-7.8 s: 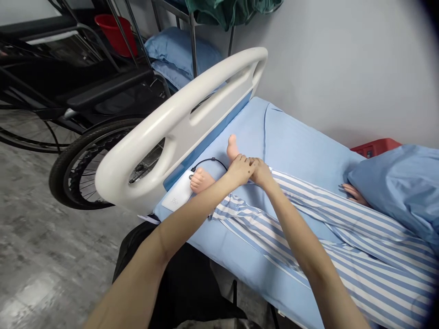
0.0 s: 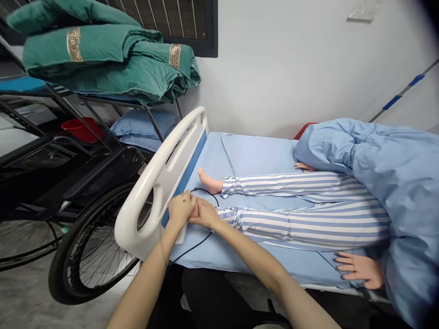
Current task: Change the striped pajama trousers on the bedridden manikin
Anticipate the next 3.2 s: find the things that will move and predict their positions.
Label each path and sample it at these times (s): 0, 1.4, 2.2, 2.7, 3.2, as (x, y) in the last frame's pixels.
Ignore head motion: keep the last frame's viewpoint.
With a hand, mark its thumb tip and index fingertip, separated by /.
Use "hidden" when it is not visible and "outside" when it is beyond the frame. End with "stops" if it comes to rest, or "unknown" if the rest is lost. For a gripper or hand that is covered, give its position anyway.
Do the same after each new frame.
manikin in striped pajama trousers: (316, 210) (316, 208) (314, 206) (306, 203) (298, 197)
left hand: (191, 197)/(188, 197) (191, 192)/(188, 198) (205, 197)/(210, 197) (199, 181)/(199, 184) (205, 198)/(202, 202)
right hand: (187, 220)/(191, 200) (186, 214)/(188, 200) (215, 199)/(216, 194) (212, 189)/(214, 182) (205, 187)/(205, 180)

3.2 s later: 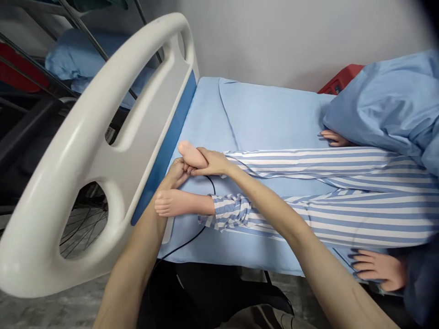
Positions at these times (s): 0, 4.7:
manikin in striped pajama trousers: (336, 196) (333, 219)
right hand: (193, 174)/(192, 159) (195, 228)/(197, 211)

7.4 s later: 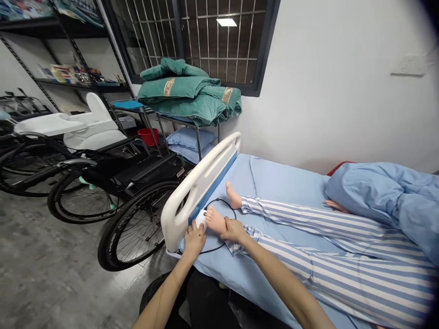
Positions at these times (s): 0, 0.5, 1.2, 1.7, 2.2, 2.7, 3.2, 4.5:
manikin in striped pajama trousers: (329, 249) (327, 251) (333, 257) (354, 260) (354, 260) (342, 250) (337, 247) (337, 249)
left hand: (202, 232)/(201, 226) (198, 233)/(198, 230) (202, 251)/(200, 242) (242, 241)/(238, 232) (220, 224)/(222, 220) (264, 236)/(267, 227) (259, 221)/(260, 224) (243, 258)/(246, 251)
right hand: (221, 238)/(225, 224) (223, 230)/(226, 218) (226, 224)/(230, 212) (295, 277)/(294, 267) (322, 299)/(316, 284) (313, 274)/(306, 241) (312, 274)/(305, 242) outside

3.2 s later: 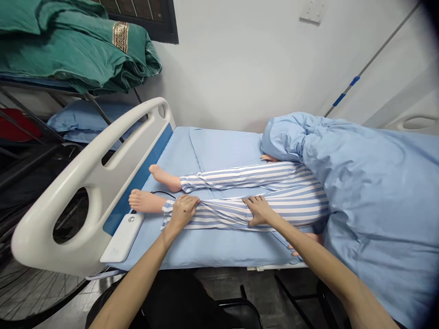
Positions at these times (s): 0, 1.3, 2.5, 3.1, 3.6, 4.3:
black smartphone: hidden hidden hidden hidden outside (376, 327)
left hand: (196, 201)/(200, 203) (182, 245)/(186, 237) (202, 300)/(207, 300) (197, 310)/(205, 305) (174, 285)/(176, 279) (185, 287)/(185, 285)
right hand: (250, 225)/(243, 201) (227, 301)/(223, 286) (219, 277)/(215, 276) (213, 282)/(210, 281) (261, 319)/(257, 315) (356, 315)/outside

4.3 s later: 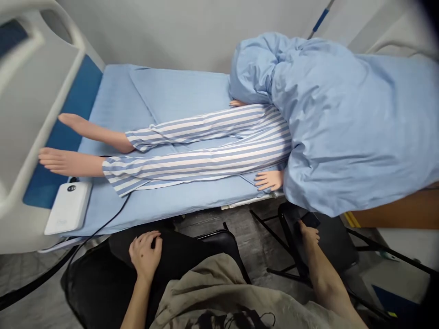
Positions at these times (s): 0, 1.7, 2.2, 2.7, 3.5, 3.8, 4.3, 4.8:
manikin in striped pajama trousers: (223, 148) (223, 148) (223, 148) (223, 148) (223, 148) (223, 148) (228, 145) (227, 140)
black smartphone: (309, 221) hidden hidden (300, 222) hidden hidden hidden hidden
left hand: (158, 236)/(160, 235) (155, 241)/(159, 239) (155, 241)/(159, 239) (116, 204)/(108, 199) (94, 172)/(97, 169) (116, 162)/(121, 155) (140, 143)/(138, 132) (125, 135)/(135, 127)

